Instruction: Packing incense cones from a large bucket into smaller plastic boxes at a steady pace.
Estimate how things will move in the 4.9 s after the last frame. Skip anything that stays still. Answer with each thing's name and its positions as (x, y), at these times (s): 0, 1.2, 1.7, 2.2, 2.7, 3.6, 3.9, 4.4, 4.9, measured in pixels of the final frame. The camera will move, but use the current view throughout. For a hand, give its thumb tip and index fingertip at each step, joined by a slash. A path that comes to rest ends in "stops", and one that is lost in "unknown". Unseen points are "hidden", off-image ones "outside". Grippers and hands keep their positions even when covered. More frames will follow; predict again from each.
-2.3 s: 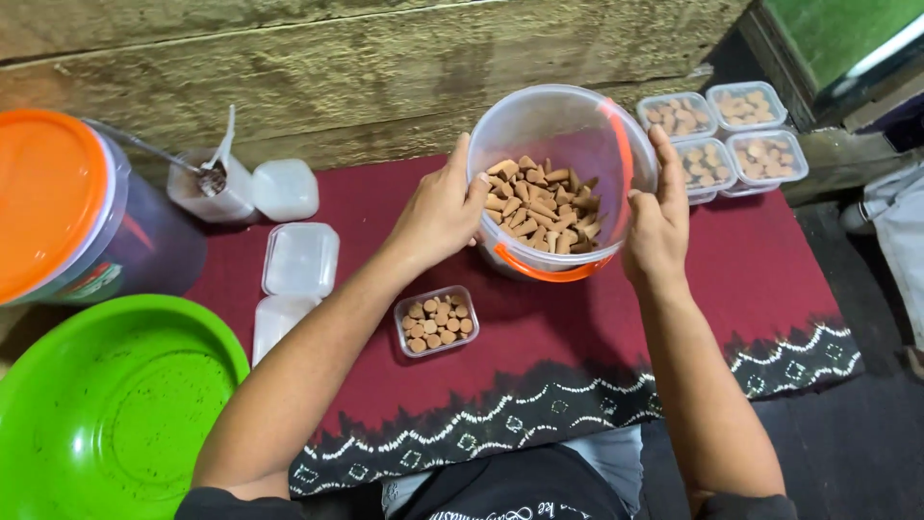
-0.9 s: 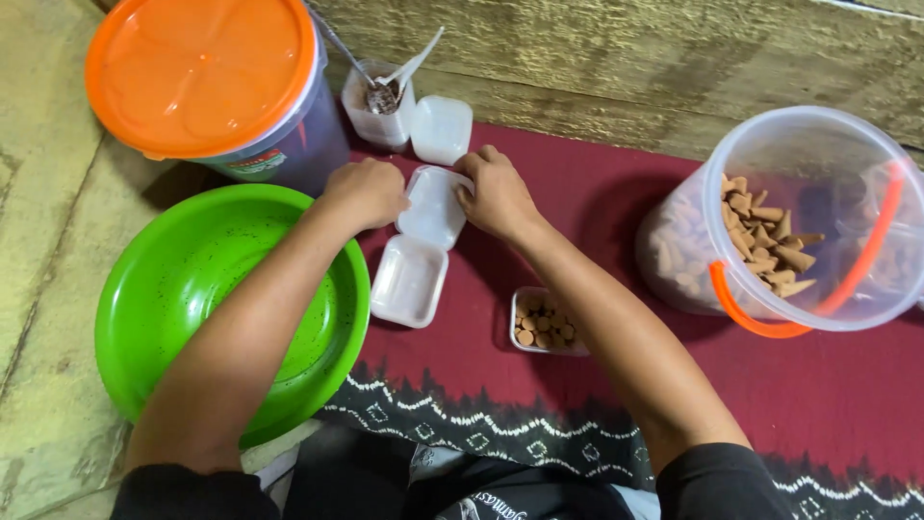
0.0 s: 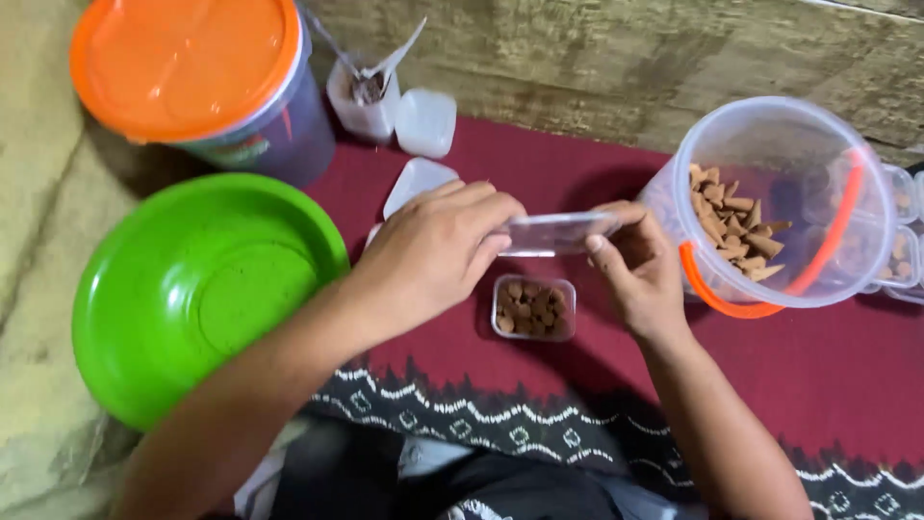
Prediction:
small clear plastic box of incense cones: (533, 308) (535, 316) (536, 318) (537, 318) (536, 321) (567, 216) (566, 246) (538, 245) (537, 232)
clear rectangular plastic lid: (554, 233) (537, 303) (538, 305) (539, 303) (538, 308) (572, 209) (567, 238) (536, 232) (535, 216)
left hand: (503, 245)/(514, 231) (511, 277)/(525, 275) (506, 282)/(527, 278) (540, 339)/(546, 272) (538, 344)/(547, 274) (547, 250)/(556, 183) (536, 241)/(536, 191) (509, 219)/(521, 187) (490, 211)/(500, 207)
right hand: (591, 239)/(597, 228) (583, 312)/(569, 310) (574, 313)/(570, 302) (549, 335)/(550, 274) (543, 342)/(552, 274) (595, 221)/(595, 171) (594, 225)/(588, 193) (576, 243)/(552, 192) (542, 258)/(560, 190)

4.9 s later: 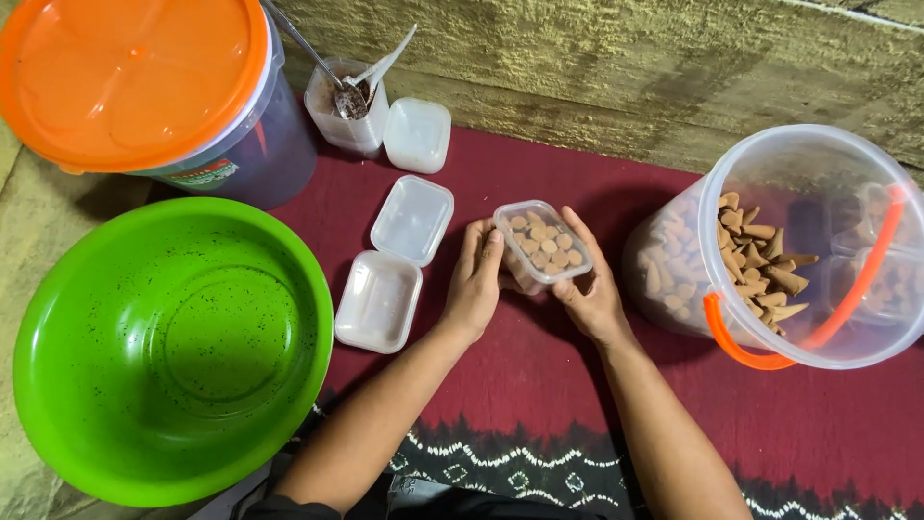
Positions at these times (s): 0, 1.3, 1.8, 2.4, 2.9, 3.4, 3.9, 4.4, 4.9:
small clear plastic box of incense cones: (541, 250) (540, 249) (551, 250) (550, 245) (556, 250) (555, 240) (553, 249) (549, 246) (562, 253)
clear rectangular plastic lid: (543, 241) (542, 228) (555, 230) (552, 230) (560, 230) (556, 220) (550, 229) (547, 230) (559, 233)
left hand: (491, 230)/(502, 222) (521, 247)/(513, 206) (529, 269)/(515, 206) (526, 266)/(510, 201) (536, 264)/(517, 213) (529, 256)/(511, 204) (515, 249)/(519, 207) (504, 245)/(508, 202) (528, 261)/(519, 205)
right hand: (550, 288)/(570, 208) (582, 262)/(573, 198) (589, 261)/(574, 220) (575, 262)/(592, 213) (596, 261)/(583, 223) (572, 261)/(599, 200) (584, 259)/(579, 199) (577, 261)/(588, 199) (594, 253)/(561, 207)

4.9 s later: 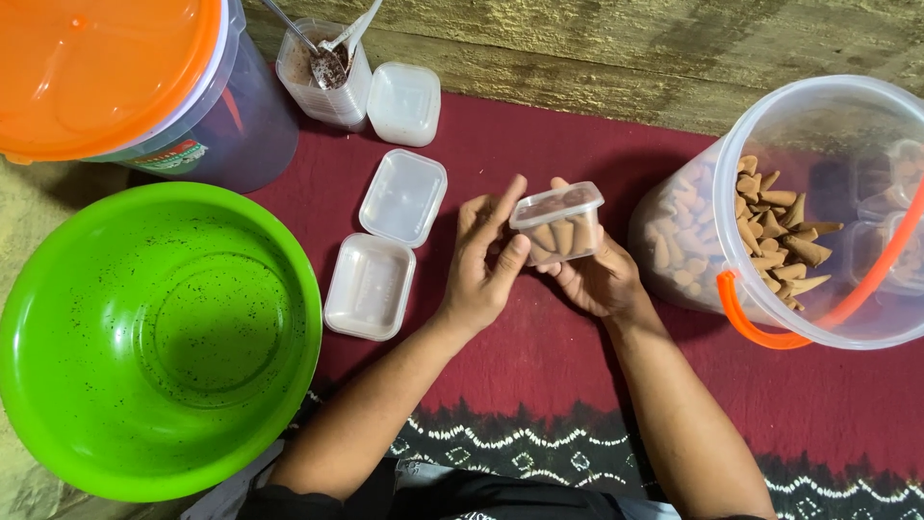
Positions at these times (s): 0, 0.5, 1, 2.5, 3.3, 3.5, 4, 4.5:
small clear plastic box of incense cones: (559, 227) (557, 227) (551, 224) (551, 220) (565, 247) (567, 229) (575, 285) (568, 294)
clear rectangular plastic lid: (556, 205) (552, 209) (547, 203) (553, 205) (569, 240) (567, 221) (576, 281) (568, 292)
left hand: (522, 238)/(511, 177) (536, 243)/(507, 178) (510, 225)/(515, 191) (505, 231)/(505, 183) (552, 266)/(530, 184) (547, 267)/(519, 180) (561, 331)/(537, 240) (542, 335)/(518, 229)
right hand: (594, 226)/(559, 176) (570, 237)/(551, 196) (569, 220)/(533, 210) (593, 210)/(585, 165) (599, 210)/(570, 194) (645, 206)/(582, 179) (645, 269)/(602, 226) (573, 329)/(621, 237)

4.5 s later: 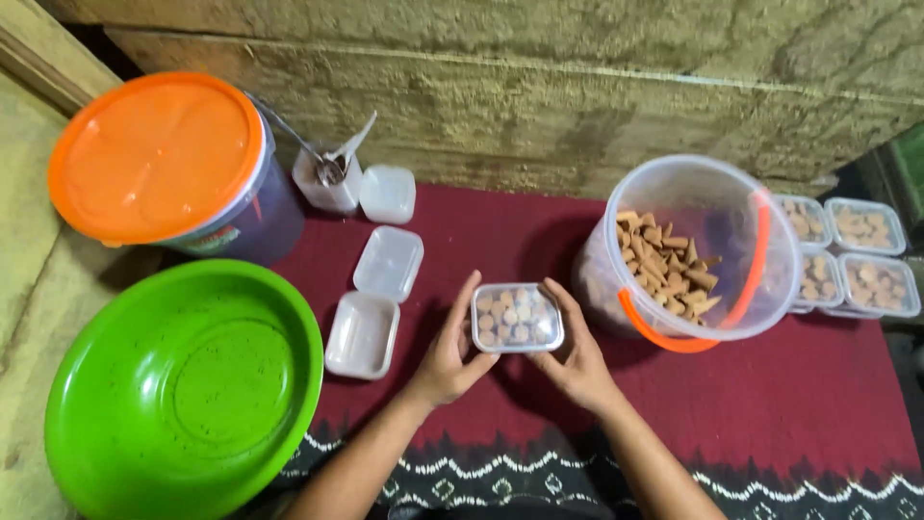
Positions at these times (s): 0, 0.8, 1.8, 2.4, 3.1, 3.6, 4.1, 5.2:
small clear plastic box of incense cones: (517, 319) (513, 304) (516, 330) (514, 338) (511, 314) (509, 315) (510, 314) (516, 306)
clear rectangular plastic lid: (517, 318) (513, 301) (516, 329) (514, 336) (512, 312) (509, 313) (510, 313) (516, 305)
left hand: (501, 353)/(474, 272) (510, 324)/(480, 258) (486, 310)/(506, 289) (507, 310)/(505, 311) (473, 295)/(492, 287) (470, 300)/(484, 282) (508, 320)/(493, 278) (509, 325)/(479, 265)
right hand: (526, 348)/(551, 273) (511, 328)/(544, 261) (547, 302)/(538, 311) (517, 312)/(528, 318) (541, 309)/(524, 283) (552, 306)/(526, 283) (513, 323)/(523, 275) (520, 330)/(534, 272)

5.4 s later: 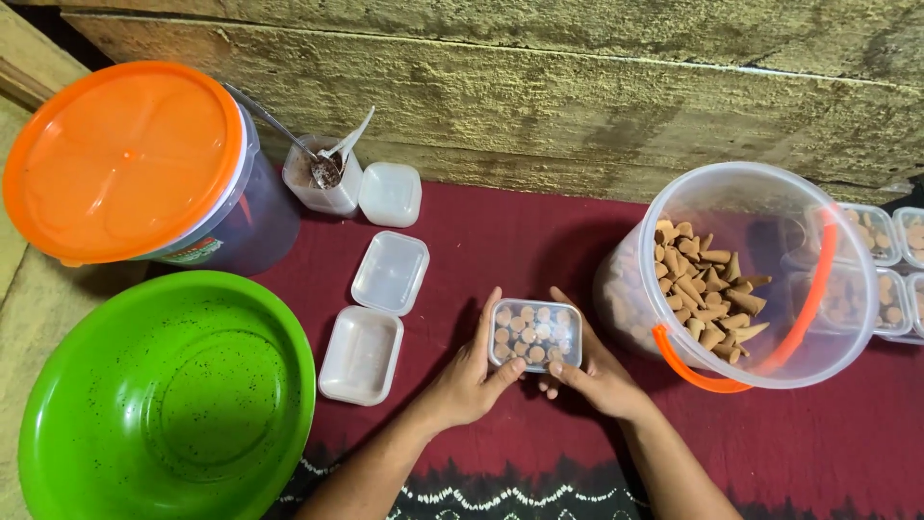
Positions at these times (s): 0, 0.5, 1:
small clear plastic box of incense cones: (534, 337) (531, 347) (530, 366)
clear rectangular plastic lid: (534, 335) (531, 344) (530, 365)
left hand: (520, 362)/(496, 286) (487, 333)/(507, 303) (509, 340)/(506, 339)
right hand: (544, 367)/(552, 288) (566, 343)/(540, 305) (546, 337)/(537, 328)

